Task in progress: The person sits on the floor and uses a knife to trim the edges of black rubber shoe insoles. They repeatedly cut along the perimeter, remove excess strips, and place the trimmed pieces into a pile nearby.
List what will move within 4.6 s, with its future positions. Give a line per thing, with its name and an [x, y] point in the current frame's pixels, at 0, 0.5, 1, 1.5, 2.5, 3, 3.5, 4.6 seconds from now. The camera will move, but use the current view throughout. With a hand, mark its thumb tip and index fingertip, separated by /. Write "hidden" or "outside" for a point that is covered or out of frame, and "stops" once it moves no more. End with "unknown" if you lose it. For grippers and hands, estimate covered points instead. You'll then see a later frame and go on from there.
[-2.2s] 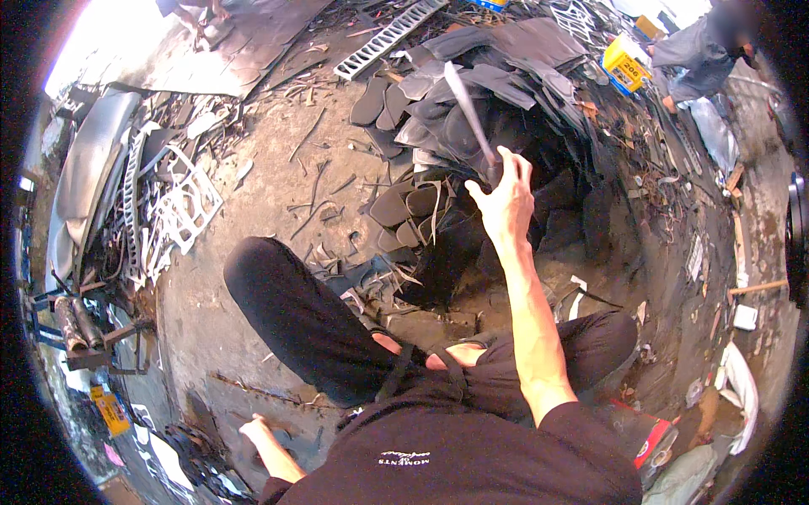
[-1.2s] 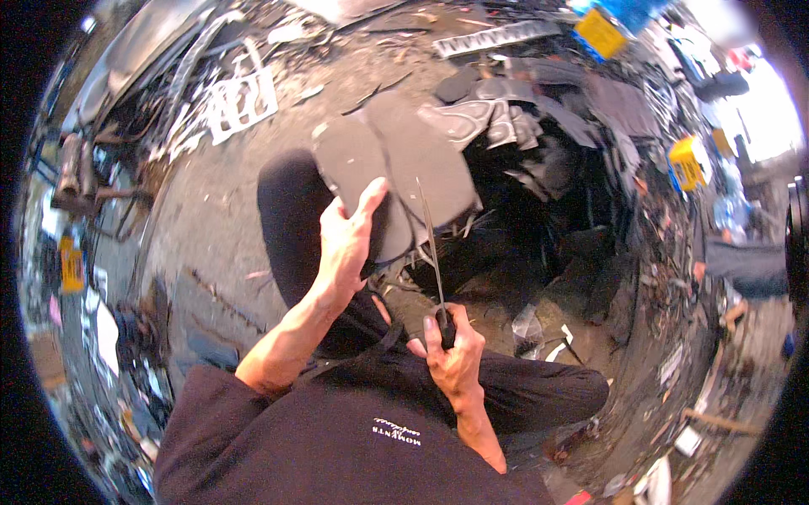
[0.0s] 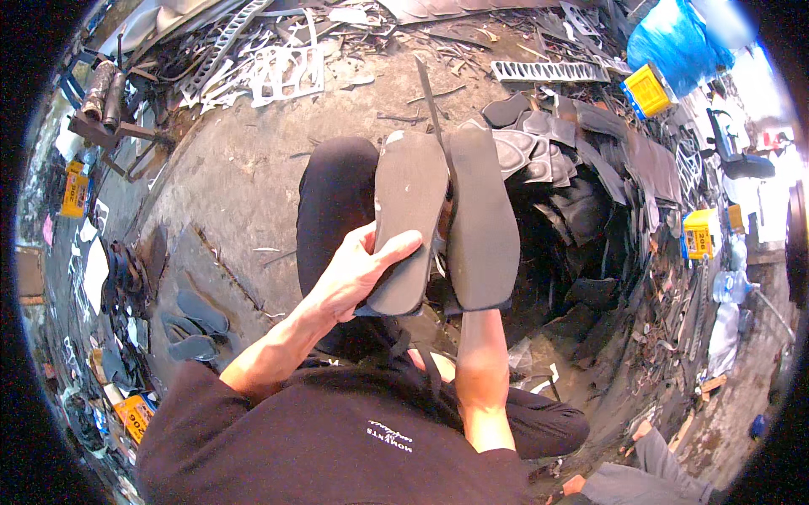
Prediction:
long knife with black handle: [434, 116] [489, 187] [462, 272] [465, 299] [446, 288] [427, 253] [473, 142] [493, 293]
black rubber insole: [407, 221] [347, 188] [403, 270] [402, 309] [421, 196] [398, 203] [435, 242] [447, 338]
left hand: [416, 237]/[419, 236] [342, 207]/[350, 223] [411, 187]/[417, 198] [446, 303]/[436, 283] [427, 226]/[419, 224] [387, 244]/[393, 241] [421, 291]/[422, 284] [487, 316]/[480, 318]
right hand: [460, 200]/[460, 193] [465, 219]/[449, 235] [442, 326]/[429, 325] [498, 346]/[481, 357] [447, 334]/[443, 339] [442, 276]/[426, 287] [470, 191]/[452, 200] [523, 330]/[513, 344]

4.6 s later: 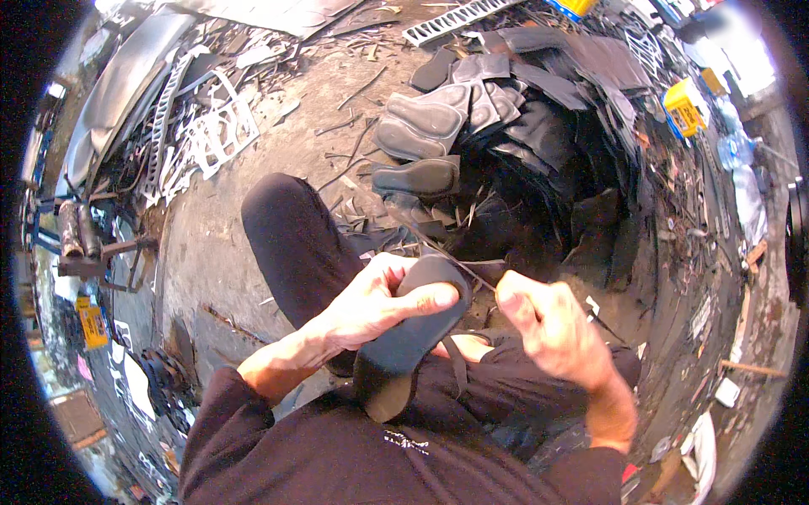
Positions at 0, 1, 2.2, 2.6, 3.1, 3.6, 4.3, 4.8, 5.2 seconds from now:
long knife with black handle: [458, 264] [475, 205] [480, 192] [467, 136] [539, 125] [434, 290] [508, 149] [450, 239] [464, 218]
black rubber insole: [407, 335] [310, 202] [418, 219] [211, 246] [226, 257] stops
black rubber insole: [416, 177] [416, 177] [416, 177] [412, 176] [422, 171] [367, 220] [418, 273] [387, 257] [406, 281]
left hand: [451, 294]/[455, 296] [370, 211]/[364, 212] [379, 294]/[377, 241] [241, 257]/[211, 261] [408, 224]/[395, 188] [385, 209]/[396, 211] [444, 273]/[438, 245] [392, 203]/[408, 210] [428, 233]/[430, 233]
right hand: [500, 293]/[506, 307] [490, 257]/[466, 277] [440, 238]/[435, 234] [442, 173]/[465, 166] [531, 149]/[497, 174] [461, 322]/[457, 327] [502, 198]/[482, 219] [462, 277]/[450, 286] [478, 271]/[471, 280]

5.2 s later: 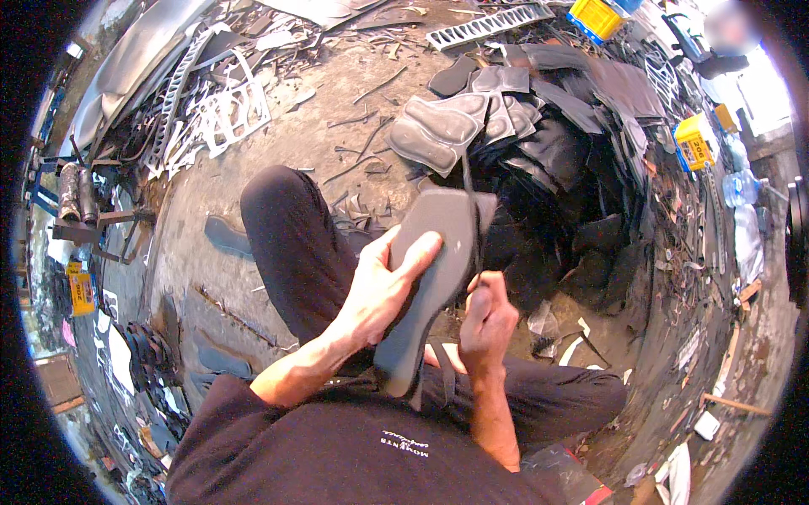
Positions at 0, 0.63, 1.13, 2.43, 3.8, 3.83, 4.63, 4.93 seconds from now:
long knife with black handle: [475, 227] [474, 269] [502, 228] [417, 252] [436, 285] [433, 282] [424, 248] [424, 272]
black rubber insole: [426, 288] [393, 279] [320, 138] [336, 220] [391, 337] [390, 337] [353, 198] [357, 209]
left hand: [439, 239]/[439, 239] [419, 278]/[416, 261] [332, 186]/[334, 177] [339, 268]/[352, 265] [408, 274]/[422, 278] [410, 280]/[423, 284] [392, 206]/[394, 210] [386, 231]/[400, 232]
right hand: [484, 283]/[474, 290] [501, 314]/[490, 332] [516, 278]/[483, 305] [406, 283]/[409, 296] [462, 335]/[468, 330] [467, 333]/[472, 329] [443, 302]/[441, 302] [437, 315]/[446, 310]

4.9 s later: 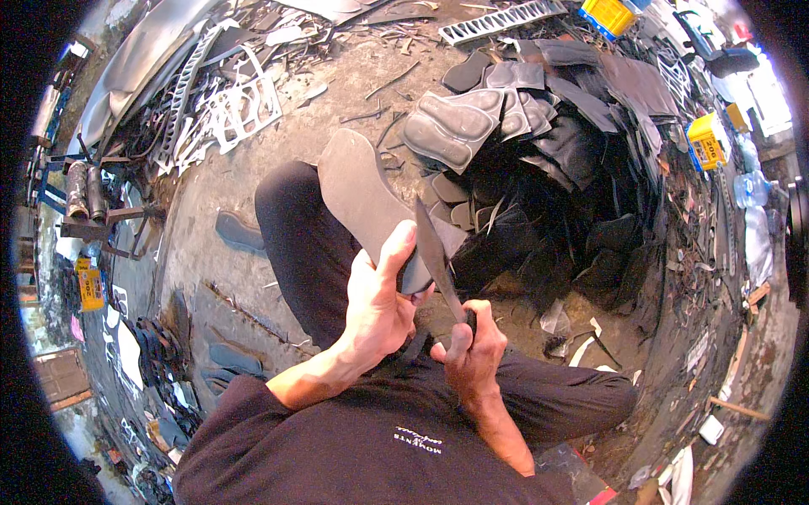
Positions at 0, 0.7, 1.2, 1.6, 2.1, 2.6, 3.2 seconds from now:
long knife with black handle: [440, 271] [462, 158] [501, 134] [580, 153] [434, 282] [414, 236] hidden
black rubber insole: [374, 208] [269, 171] [247, 207] [235, 230] stops
black rubber insole: [436, 143] [436, 143] [448, 143] [438, 184] [345, 195] [356, 214] [362, 244]
black rubber insole: [455, 119] [455, 119] [467, 120] [465, 161] [406, 164] [419, 181] [427, 205]
left hand: [404, 231]/[417, 232] [310, 249]/[308, 215] [250, 202]/[239, 200] [400, 214]/[397, 168] [360, 195]/[345, 187] [372, 220]/[361, 213] [381, 257]/[368, 240]
right hand: [452, 316]/[461, 310] [446, 199]/[436, 224] [474, 153]/[485, 160] [535, 194]/[513, 197] [439, 342]/[449, 332] [418, 282]/[421, 250] [405, 190]/[384, 194]

